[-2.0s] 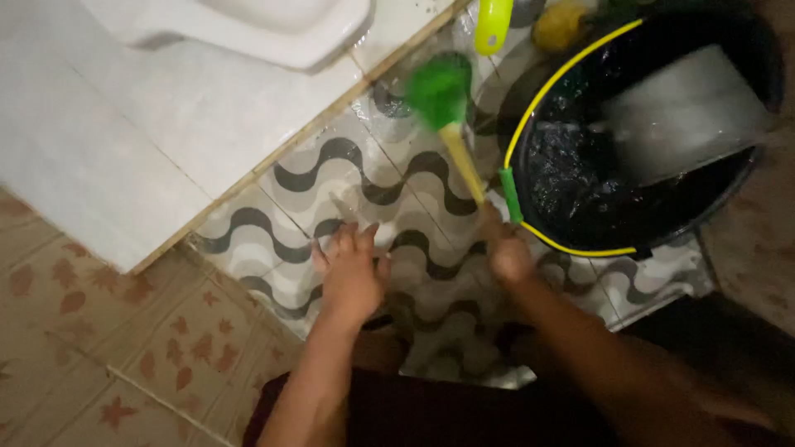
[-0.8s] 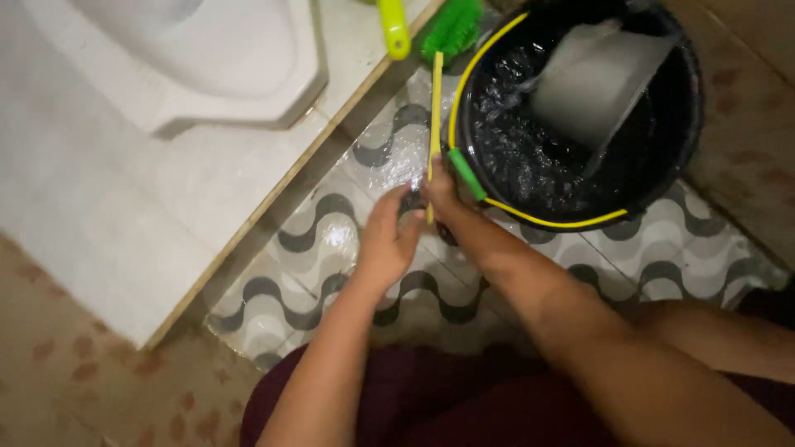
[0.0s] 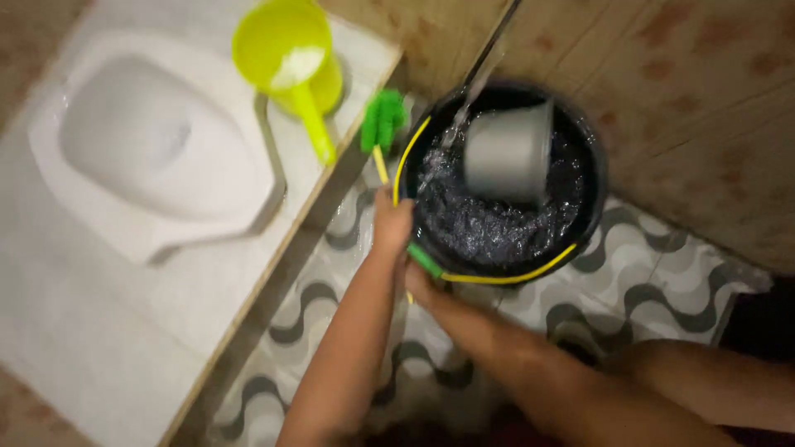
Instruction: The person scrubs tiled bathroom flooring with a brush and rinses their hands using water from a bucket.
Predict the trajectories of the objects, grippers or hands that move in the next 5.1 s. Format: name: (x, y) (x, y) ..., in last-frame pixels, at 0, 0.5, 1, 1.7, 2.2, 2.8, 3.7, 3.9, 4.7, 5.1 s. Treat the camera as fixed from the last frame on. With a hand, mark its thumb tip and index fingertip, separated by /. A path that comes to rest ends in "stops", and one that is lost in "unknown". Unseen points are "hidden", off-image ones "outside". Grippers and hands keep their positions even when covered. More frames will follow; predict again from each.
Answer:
green scrub brush with yellow handle: (379, 156) hidden hidden (429, 134) (419, 185) (416, 153) (402, 170) (402, 178) (381, 214) (390, 216)
black bucket with yellow handle: (502, 181) (445, 376) (445, 376) (546, 184) (572, 180) (550, 169) stops
left hand: (411, 194)/(394, 173) (446, 60)/(438, 59) unknown
right hand: (391, 253)/(386, 261) outside outside (413, 270)/(413, 267) (415, 258)/(422, 252) (422, 221)/(421, 221) (408, 242)/(411, 240) (409, 249)/(409, 255) (392, 272)/(400, 266) (404, 260)/(409, 269)

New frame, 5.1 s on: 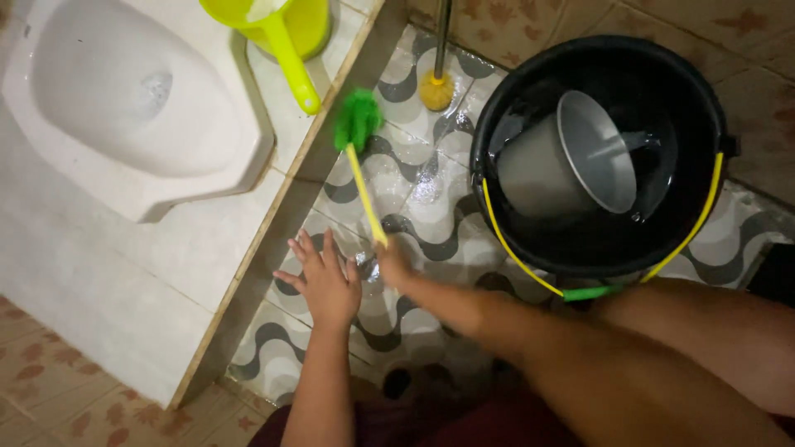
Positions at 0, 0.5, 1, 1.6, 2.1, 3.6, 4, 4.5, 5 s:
green scrub brush with yellow handle: (358, 171) (382, 118) (397, 88) (352, 167) (377, 122) (356, 133) (363, 123) (379, 54) (373, 77)
left hand: (353, 259)/(328, 230) (354, 258)/(326, 229) (348, 251)/(320, 224) (349, 247)/(321, 218) (354, 248)/(326, 218) (349, 241)/(327, 208) (345, 237)/(322, 204) stops
right hand: (378, 222)/(385, 230) (386, 192)/(383, 204) (414, 177)/(424, 164) (383, 215)/(393, 195) (397, 182)/(407, 173) (385, 196)/(392, 171) (393, 192)/(400, 165) (398, 147)/(404, 128) (397, 149)/(403, 125)

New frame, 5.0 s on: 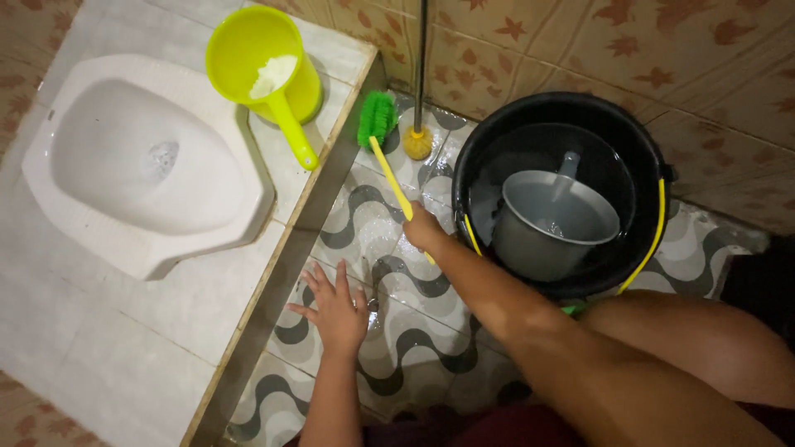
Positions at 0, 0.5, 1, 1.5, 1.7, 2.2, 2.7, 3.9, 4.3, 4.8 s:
green scrub brush with yellow handle: (384, 161) (394, 138) (376, 173) (400, 167) (398, 156) (395, 177) (399, 149) (366, 187) stops
yellow toilet brush with dark handle: (421, 70) (421, 70) (421, 70) (421, 70) (421, 70) (421, 70) (421, 70) (315, 148) outside outside
left hand: (360, 293)/(341, 262) (360, 292)/(341, 263) (359, 293)/(339, 262) (359, 291)/(339, 264) (359, 288)/(338, 262) (364, 287)/(344, 260) (363, 287)/(344, 262) (362, 285)/(335, 262) (236, 346)/(227, 340) outside
right hand: (405, 216)/(409, 197) (407, 211)/(415, 189) (397, 240)/(401, 215) (408, 219)/(407, 212) (409, 199)/(393, 203) (400, 237)/(402, 232) (406, 205)/(410, 196) (380, 183)/(378, 176) (260, 347)/(240, 333) (309, 361)/(295, 353)

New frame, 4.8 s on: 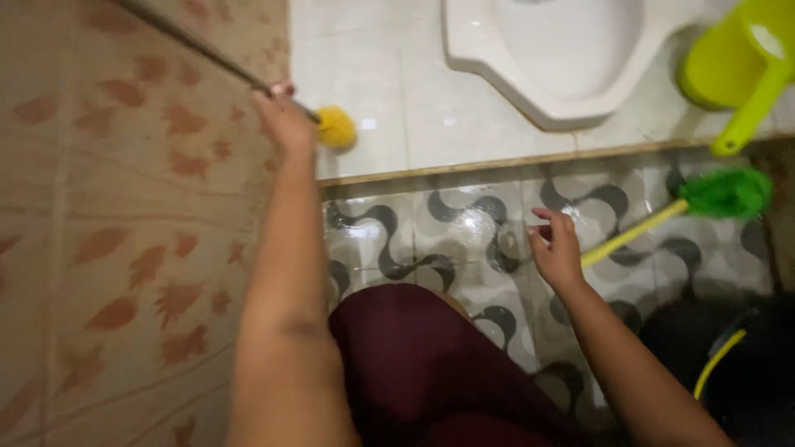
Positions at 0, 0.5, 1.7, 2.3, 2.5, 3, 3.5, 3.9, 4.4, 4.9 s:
green scrub brush with yellow handle: (671, 211) (671, 211) (646, 245) (613, 252) (663, 252) (573, 245) (574, 238) (584, 241) (661, 243) (720, 251)
yellow toilet brush with dark handle: (236, 72) (333, 88) (541, 171) stops
left hand: (277, 88)/(275, 87) (323, 87)/(304, 63) (574, 292)/(594, 249) (573, 296)/(596, 250) (573, 299)/(599, 255) (580, 299)/(603, 254) (578, 294)/(599, 250) (579, 293)/(601, 248) (578, 294)/(601, 251) (575, 296)/(601, 255)
right hand: (535, 231)/(539, 213) (656, 313)/(675, 312) (585, 303)/(595, 305) (573, 312)/(589, 315) (599, 312)/(609, 314) (553, 308)/(574, 310) (558, 301)/(562, 302) (558, 304)/(577, 305) (613, 294)/(630, 299) (640, 292)/(640, 295)

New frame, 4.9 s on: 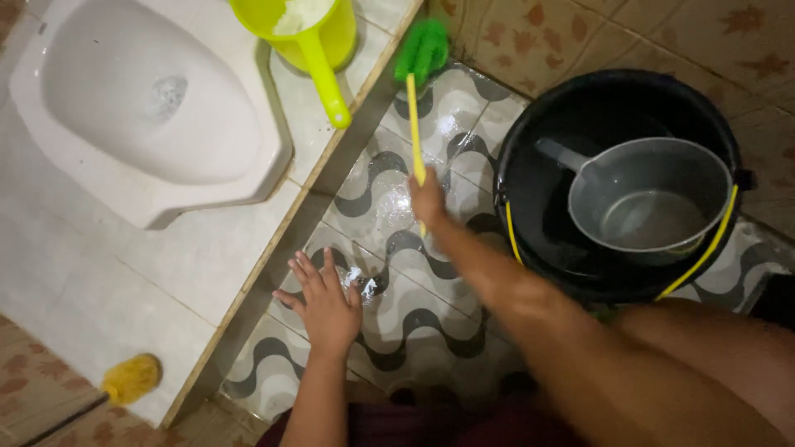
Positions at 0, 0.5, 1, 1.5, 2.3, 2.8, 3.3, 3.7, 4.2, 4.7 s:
green scrub brush with yellow handle: (412, 106) (395, 120) (377, 168) (423, 118) (431, 113) (441, 118) (455, 102) (447, 95) (447, 107) (424, 160)
left hand: (353, 285)/(324, 252) (345, 287)/(314, 256) (346, 289)/(311, 256) (344, 285)/(308, 254) (352, 289)/(316, 257) (385, 273)/(360, 234) (391, 272)/(371, 231) (393, 270)/(371, 230) stops
right hand: (406, 196)/(411, 194) (394, 200)/(406, 189) (387, 246)/(397, 235) (420, 189)/(427, 182) (420, 174)/(417, 181) (430, 175)/(433, 175) (431, 166)/(433, 169) (425, 163)/(426, 165) (427, 168)/(429, 168) (411, 209)/(411, 214)

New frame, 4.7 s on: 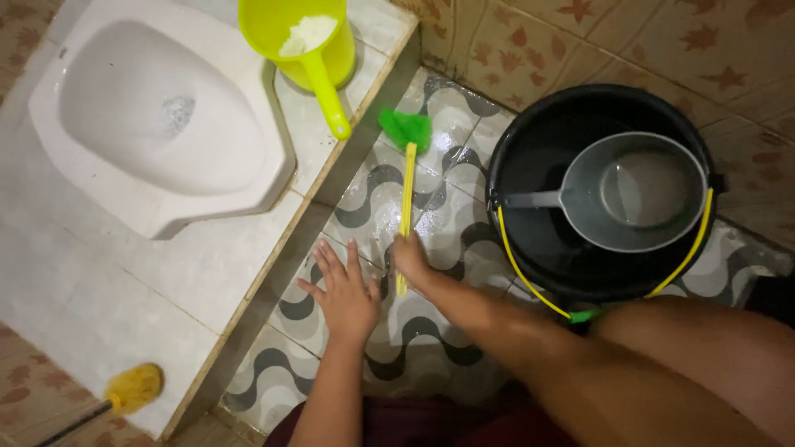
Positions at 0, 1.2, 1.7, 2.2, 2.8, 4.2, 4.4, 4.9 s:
green scrub brush with yellow handle: (409, 178) (386, 177) (402, 144) (427, 110) (401, 175) (422, 119) (427, 128) (411, 183)
left hand: (374, 279)/(349, 241) (364, 276)/(342, 240) (359, 272)/(340, 240) (358, 276)/(341, 244) stops
right hand: (397, 225)/(397, 229) (373, 226)/(366, 236) (382, 198)/(376, 208) (400, 171)/(395, 185) (388, 219)/(383, 237) (406, 167)/(402, 180) (411, 171)/(408, 184) (400, 242)/(407, 239)

